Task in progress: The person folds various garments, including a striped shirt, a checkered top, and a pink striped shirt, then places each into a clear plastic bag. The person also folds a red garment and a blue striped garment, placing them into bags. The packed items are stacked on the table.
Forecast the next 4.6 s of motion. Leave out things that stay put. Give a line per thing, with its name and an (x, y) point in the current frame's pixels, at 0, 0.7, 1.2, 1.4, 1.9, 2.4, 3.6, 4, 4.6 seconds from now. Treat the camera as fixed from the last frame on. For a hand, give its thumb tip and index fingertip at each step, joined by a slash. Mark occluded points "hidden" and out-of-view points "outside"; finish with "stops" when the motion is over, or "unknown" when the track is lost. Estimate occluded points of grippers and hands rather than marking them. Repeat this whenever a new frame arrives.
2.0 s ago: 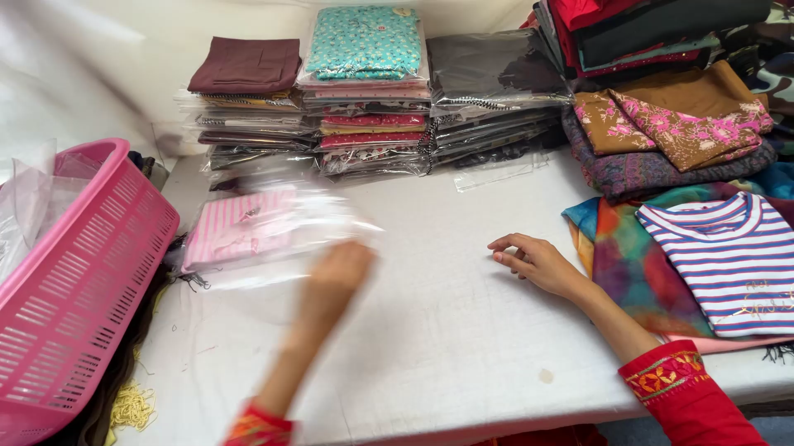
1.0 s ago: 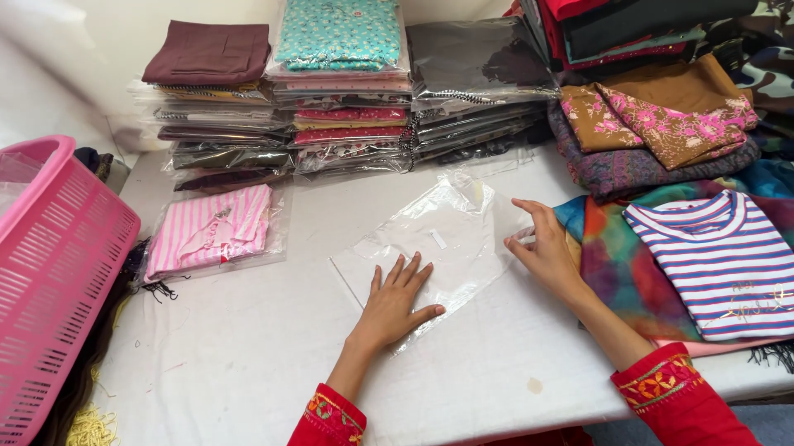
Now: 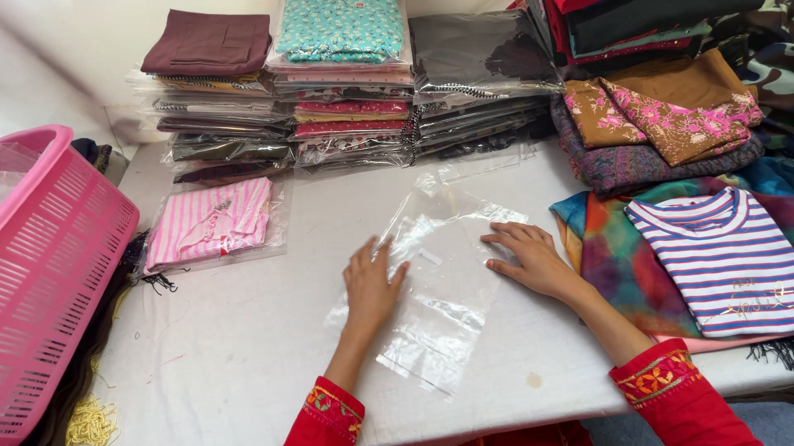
clear plastic bag: (428, 279) (410, 252) (409, 253) (404, 255) (406, 280) (404, 281) (402, 278) (402, 278) (394, 281)
purple and white striped shirt: (717, 260) (717, 260) (717, 260) (717, 260) (717, 260) (717, 260) (748, 248) (641, 255) (468, 267)
left hand: (406, 264)/(388, 237) (428, 281)/(426, 252) (441, 282)/(440, 273) (437, 275)/(435, 272) (450, 295)/(448, 270) (455, 295)/(453, 271) (455, 294)/(455, 278) (455, 294)/(456, 283) (390, 251)/(385, 237)
right hand: (489, 265)/(484, 241) (488, 280)/(472, 261) (467, 300)/(455, 256) (469, 275)/(470, 243) (557, 212)/(560, 191) (739, 277)/(755, 260) (750, 257)/(745, 254) unknown

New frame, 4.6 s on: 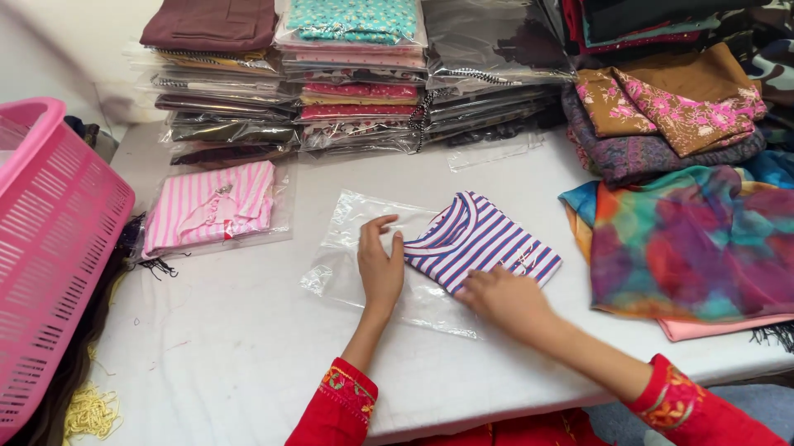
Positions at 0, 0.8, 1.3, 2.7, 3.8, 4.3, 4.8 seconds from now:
clear plastic bag: (403, 264) (408, 267) (406, 268) (416, 271) (415, 274) (415, 273) (411, 263)
purple and white striped shirt: (479, 250) (482, 256) (483, 258) (494, 256) (506, 255) (490, 265) (529, 204)
left hand: (400, 234)/(395, 219) (425, 266)/(433, 253) (428, 271)/(434, 258) (461, 261)/(438, 228) (460, 271)/(454, 261) (460, 266)/(453, 253) (469, 280)/(474, 268)
right hand: (465, 293)/(474, 278) (479, 232)/(495, 208) (476, 235)/(486, 213) (472, 254)/(472, 222) (492, 228)/(499, 201) (467, 281)/(470, 246) (520, 207)/(530, 193)

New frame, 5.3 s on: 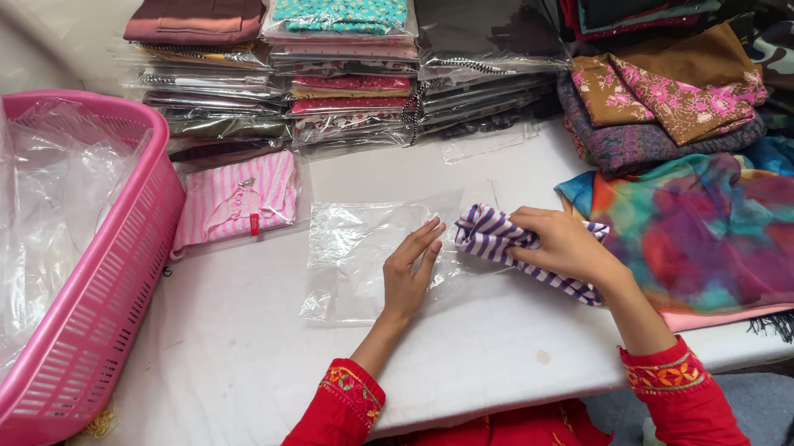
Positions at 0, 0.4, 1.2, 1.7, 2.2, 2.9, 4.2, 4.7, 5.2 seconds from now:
purple and white striped shirt: (524, 250) (506, 257) (491, 252) (485, 259) (469, 253) (469, 257) (452, 258) (421, 258) (389, 254)
left hand: (441, 243)/(445, 225) (455, 255)/(462, 234) (463, 264)/(469, 243) (448, 255)/(442, 225) (417, 230)/(414, 204) (410, 227)/(413, 211) (435, 255)/(432, 227) (434, 247)/(427, 219) (457, 263)/(444, 231)
right hand: (512, 249)/(512, 226) (487, 266)/(475, 242) (479, 297)/(459, 277) (473, 283)/(449, 252) (446, 284)/(429, 259) (438, 300)/(429, 284) (448, 284)/(429, 252) (442, 277)/(428, 241) (426, 285)/(405, 242)

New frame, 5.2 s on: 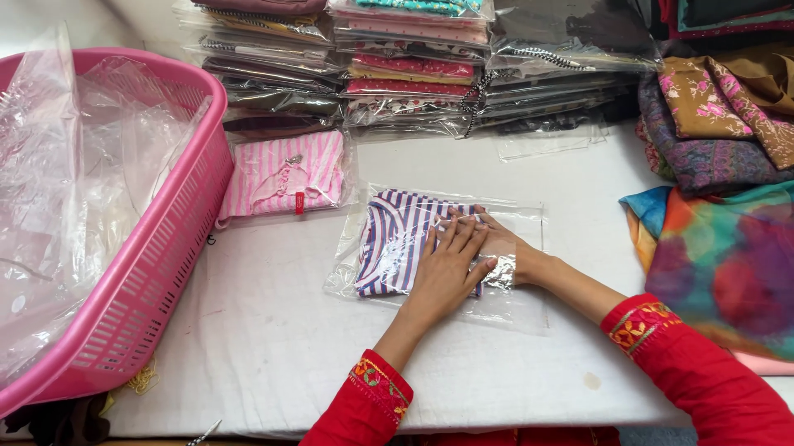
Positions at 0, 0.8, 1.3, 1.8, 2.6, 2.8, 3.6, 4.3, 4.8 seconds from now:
clear plastic bag: (443, 258) (464, 274) (467, 279) (466, 275) (465, 273) (462, 271) (463, 273) (462, 280) (486, 273)
purple and white striped shirt: (422, 245) (434, 249) (438, 258) (435, 257) (432, 253) (428, 255) (426, 251) (428, 255) (450, 248)
left hand: (495, 262)/(482, 227) (517, 291)/(522, 254) (389, 230)/(390, 220) (350, 266)/(339, 253) (347, 262)/(333, 254) (347, 263)/(335, 255) (492, 315)/(485, 263) (445, 346)/(410, 332) (450, 348)/(409, 329)
right hand: (458, 280)/(439, 234) (485, 293)/(467, 252) (477, 294)/(462, 253) (480, 288)/(465, 266) (471, 300)/(452, 264) (475, 293)/(456, 260) (569, 236)/(556, 228) (529, 251)/(523, 243) (557, 235)/(551, 234)

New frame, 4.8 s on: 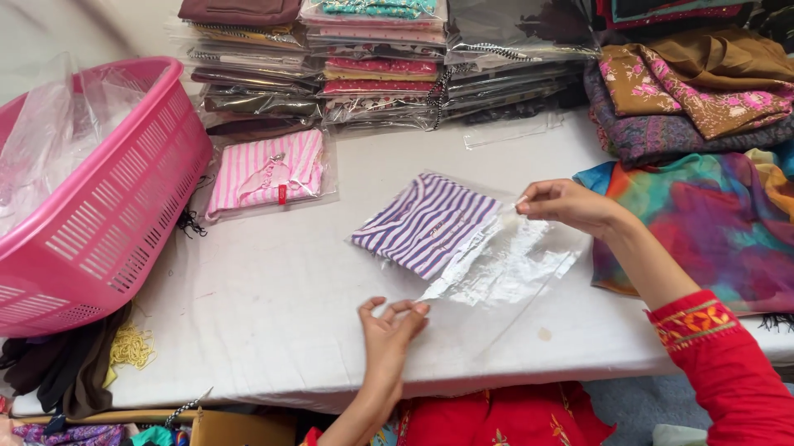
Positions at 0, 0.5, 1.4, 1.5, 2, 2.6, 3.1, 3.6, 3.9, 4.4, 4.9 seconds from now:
clear plastic bag: (459, 248) (463, 247) (459, 233) (459, 233) (466, 235) (470, 245) (469, 243) (468, 241) (434, 215) (301, 182) (267, 177)
purple and white striped shirt: (426, 225) (466, 251) (453, 226) (453, 226) (460, 227) (466, 236) (464, 237) (463, 238) (434, 212) (301, 179) (267, 174)
left hand: (422, 310)/(388, 298) (355, 228)/(314, 236) (393, 269)/(375, 243) (397, 257)/(376, 235) (407, 259)/(379, 232) (416, 270)/(394, 249) (421, 271)/(395, 239) (417, 250)/(388, 230) (397, 207)/(360, 173) (259, 193)/(225, 166) (226, 194)/(213, 169)
right hand: (521, 210)/(517, 210) (549, 167)/(549, 150) (544, 234)/(542, 215) (528, 239)/(529, 209) (523, 230)/(525, 208) (535, 244)/(533, 220) (519, 259)/(522, 221) (519, 269)/(521, 218) (515, 268)/(520, 218) (517, 268)/(518, 226) (516, 269)/(515, 230)

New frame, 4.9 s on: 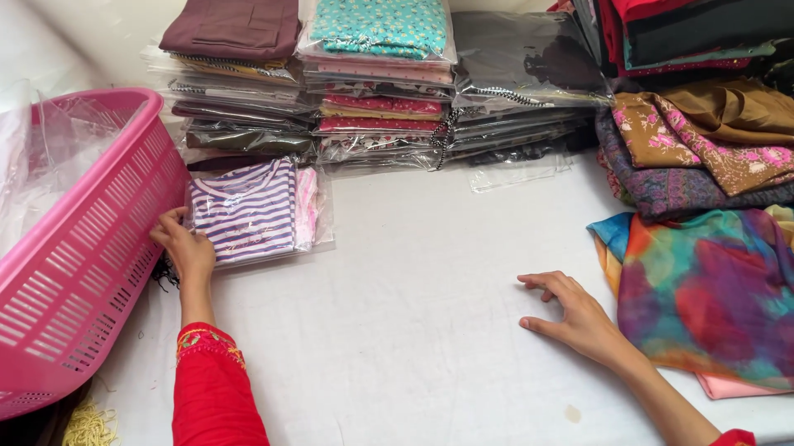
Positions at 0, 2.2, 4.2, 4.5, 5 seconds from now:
clear plastic bag: hidden hidden hidden (284, 160) (490, 217)
right hand: (522, 326)/(518, 282) (503, 333)/(498, 291) (510, 339)/(503, 299) (514, 321)/(508, 282) (557, 273)/(555, 244)

